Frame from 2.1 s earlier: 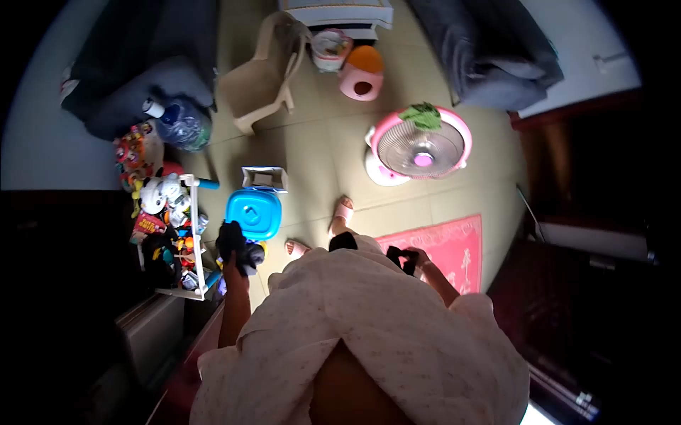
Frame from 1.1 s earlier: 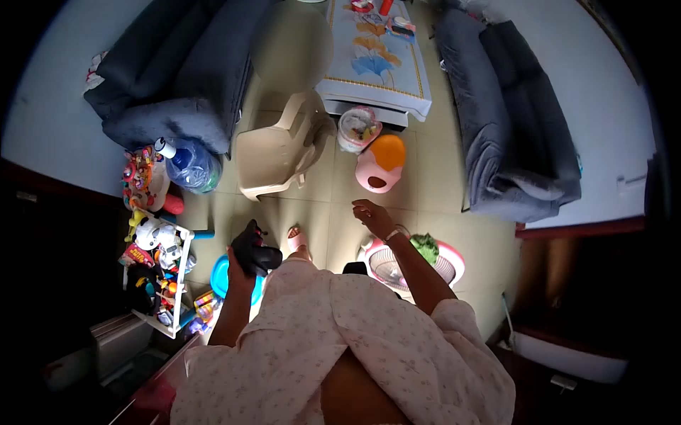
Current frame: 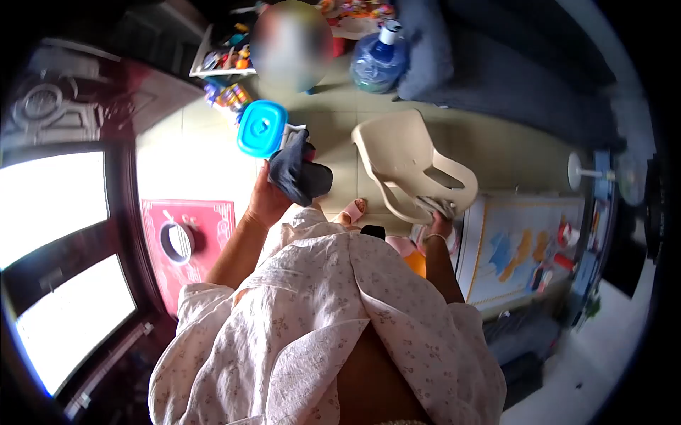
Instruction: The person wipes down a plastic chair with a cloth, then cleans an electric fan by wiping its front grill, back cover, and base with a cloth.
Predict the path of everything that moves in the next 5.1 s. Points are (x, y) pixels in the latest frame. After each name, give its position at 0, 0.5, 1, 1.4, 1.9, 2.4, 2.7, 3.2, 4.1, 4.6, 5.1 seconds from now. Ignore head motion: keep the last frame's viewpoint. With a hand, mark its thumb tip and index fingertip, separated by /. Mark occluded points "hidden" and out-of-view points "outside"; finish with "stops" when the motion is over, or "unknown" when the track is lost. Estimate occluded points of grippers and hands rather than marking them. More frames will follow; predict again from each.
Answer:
dark gray cloth with pink lining: (297, 172) (255, 230) (228, 239) (285, 263) (292, 289) (276, 308) (283, 314) (286, 289) (359, 290) (406, 280) (396, 292)
beige plastic chair: (411, 167) (425, 159) (398, 133) (388, 133) (384, 131) (340, 188) stops
taupe rag: (436, 206) (468, 186) (436, 129) (437, 116) (455, 108) (292, 145) (275, 157) (268, 149) (266, 229) (346, 261) (386, 271)
left hand: (263, 157)/(296, 150) (253, 222)/(256, 215) (229, 243)/(226, 234) (275, 265)/(274, 258) (286, 291)/(283, 287) (270, 316)/(269, 308) (276, 327)/(275, 316) (280, 308)/(282, 298) (359, 297)/(358, 293) (406, 286)/(403, 280) (396, 296)/(393, 289)
right hand: (435, 208)/(447, 207) (465, 187)/(472, 182) (433, 132)/(441, 130) (440, 123)/(440, 116) (440, 115)/(452, 109) (269, 167)/(272, 163) (248, 185)/(254, 174) (241, 164)/(241, 159) (273, 270)/(269, 269) (365, 310)/(362, 308) (366, 289)/(361, 288)

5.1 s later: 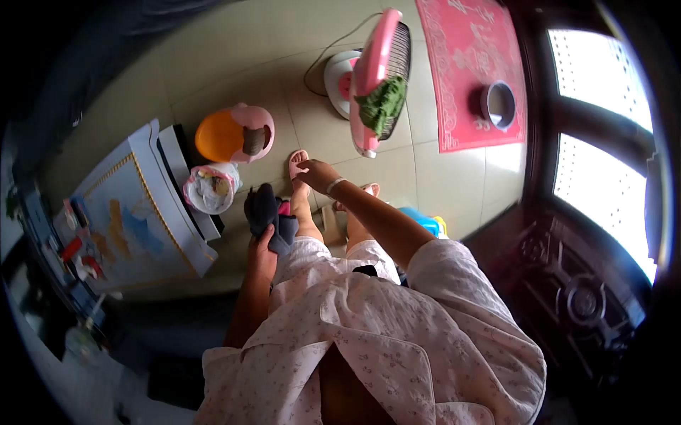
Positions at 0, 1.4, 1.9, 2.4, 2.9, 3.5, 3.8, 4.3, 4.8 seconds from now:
dark gray cloth with pink lining: (269, 218) (362, 168) (364, 183) (423, 180) (454, 238) (396, 278) (329, 304) (331, 274) (354, 281)
beige plastic chair: (332, 225) (332, 225) (332, 225) (332, 225) (332, 225) (332, 225) (332, 225) (258, 259) (266, 264)
left hand: (270, 223)/(270, 211) (364, 157)/(361, 156) (370, 176)/(372, 168) (431, 177)/(428, 182) (449, 220)/(442, 217) (435, 256)/(430, 254) (388, 269)/(384, 263) (353, 264)/(359, 260) (351, 261)/(357, 258)
right hand: (300, 173)/(302, 160) (386, 235)/(387, 236) (400, 232)/(401, 230) (413, 191)/(427, 176) (453, 249)/(456, 237) (393, 289)/(395, 282) (330, 310)/(324, 308) (336, 266)/(339, 273) (358, 273)/(363, 279)

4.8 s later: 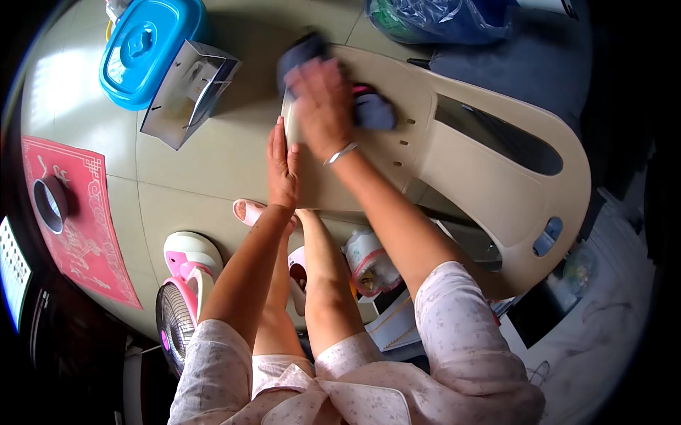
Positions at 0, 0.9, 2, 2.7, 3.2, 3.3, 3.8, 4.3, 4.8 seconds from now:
dark gray cloth with pink lining: (330, 83) (313, 83) (232, 257) (204, 238) (192, 305) (190, 292) (214, 284) (211, 270) (219, 265)
beige plastic chair: (426, 159) (407, 154) (270, 242) (270, 242) (270, 242) (270, 242) hidden hidden hidden
blue and white paper bag: (189, 93) (189, 93) (189, 93) (189, 93) (180, 97) (177, 101) (200, 75) outside outside
left hand: (295, 143)/(281, 120) (274, 163)/(259, 151) (196, 275)/(207, 262) (179, 255)/(184, 243) (183, 331)/(180, 323) (182, 323)/(181, 313) (204, 310)/(201, 300) (196, 294)/(195, 282) (198, 282)/(199, 269)
right hand: (305, 97)/(303, 69) (319, 93)/(308, 74) (180, 254)/(200, 252) (196, 115)/(158, 106) (207, 92)/(201, 92) (206, 97)/(202, 94) (254, 58)/(237, 61) outside outside

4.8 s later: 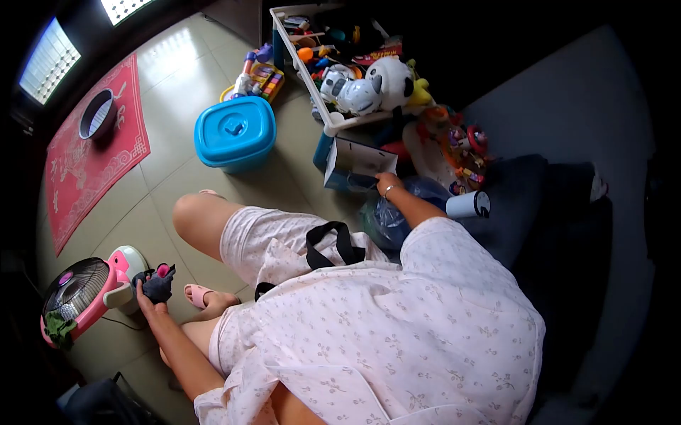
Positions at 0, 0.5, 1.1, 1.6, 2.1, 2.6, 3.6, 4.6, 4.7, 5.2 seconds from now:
dark gray cloth with pink lining: (156, 285) (163, 283) (141, 257) (157, 236) (214, 124) (216, 131) stops
pink electric fan: (83, 294) (83, 294) (83, 294) (79, 321) (81, 304) (98, 301) (118, 298) (115, 312) (116, 311) (113, 317)
green cloth: (60, 329) (60, 329) (60, 329) (60, 329) (60, 329) (60, 329) (147, 324) (90, 322) (76, 302) (87, 317)
left hand: (137, 275)/(145, 271) (138, 277)/(142, 276) (108, 284)/(116, 266) (77, 321)/(79, 327) (83, 318)/(80, 328) (117, 314)/(112, 324) (158, 321)/(153, 322) (110, 322)/(93, 340) (115, 322)/(97, 340) (111, 327)/(99, 341)
right hand: (381, 180)/(375, 175) (383, 155)/(383, 153) (140, 287)/(109, 273) (131, 217)/(129, 217) (193, 143)/(185, 123) (127, 243)/(107, 233) (146, 348)/(132, 352) (82, 348)/(64, 332) (73, 335)/(62, 316) (91, 359)/(89, 354)

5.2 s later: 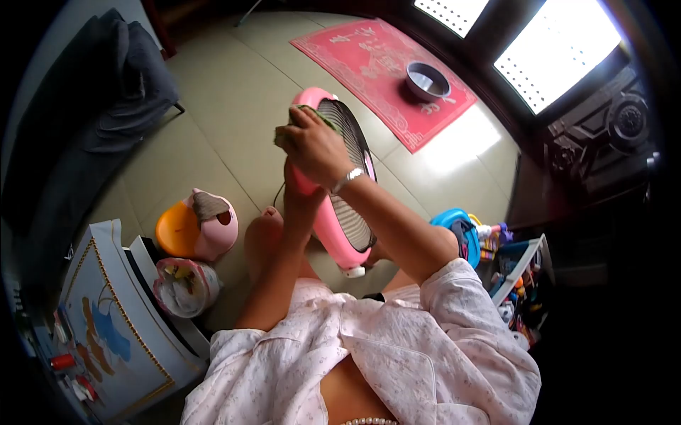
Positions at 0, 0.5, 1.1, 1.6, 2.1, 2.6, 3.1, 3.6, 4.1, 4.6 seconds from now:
pink electric fan: (334, 181) (345, 189) (348, 194) (351, 195) (368, 212) (368, 212) (368, 212) (334, 175) (334, 179) (334, 185)
green cloth: (303, 123) (329, 245) (298, 160) (362, 258) (329, 223) (347, 207) (315, 164) (307, 120) (304, 122) (302, 123)
left hand: (328, 180)/(296, 149) (292, 175)/(302, 160) (280, 213)/(310, 203) (291, 211)/(299, 202) (330, 230)/(332, 222) (328, 200)/(324, 201) (271, 119)/(242, 103) (328, 186)/(286, 160) (329, 210)/(309, 195) (337, 221)/(319, 212)
right hand: (285, 140)/(285, 134) (349, 275)/(346, 256) (304, 215)/(292, 196) (390, 246)/(380, 244) (388, 220)/(364, 225) (423, 190)/(406, 204) (342, 101)/(347, 84) (282, 138)/(284, 101) (280, 151)/(281, 114) (290, 104)/(280, 91)

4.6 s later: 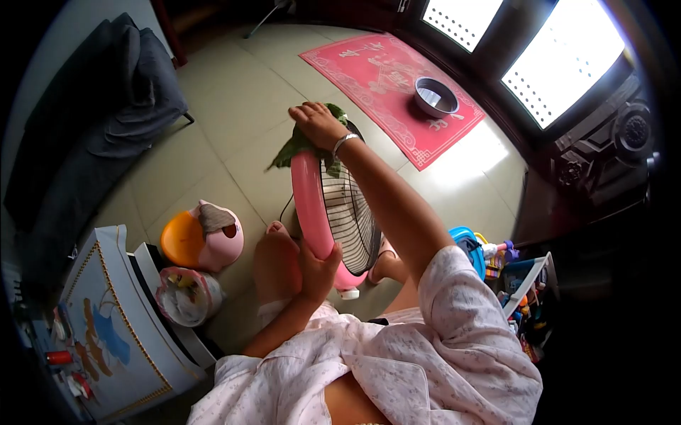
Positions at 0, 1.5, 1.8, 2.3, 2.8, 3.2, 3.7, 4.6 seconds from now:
pink electric fan: (338, 207) (344, 182) (345, 194) (342, 204) stops
green cloth: (309, 141) (369, 128) (410, 172) (412, 241) (371, 270) (384, 299) (371, 281) (412, 226)
left hand: (341, 242)/(323, 232) (266, 208)/(264, 209) (265, 211)/(262, 212) (263, 209)/(262, 210) (264, 210)/(260, 212) (266, 212)/(262, 214) (268, 213)/(262, 214) (270, 217)/(267, 204)
right hand: (297, 121)/(288, 108) (380, 130)/(377, 127) (414, 184)/(411, 177) (401, 248)/(404, 248) (363, 288)/(367, 284) (380, 283)/(386, 286) (376, 258)/(373, 263) (428, 224)/(421, 212)

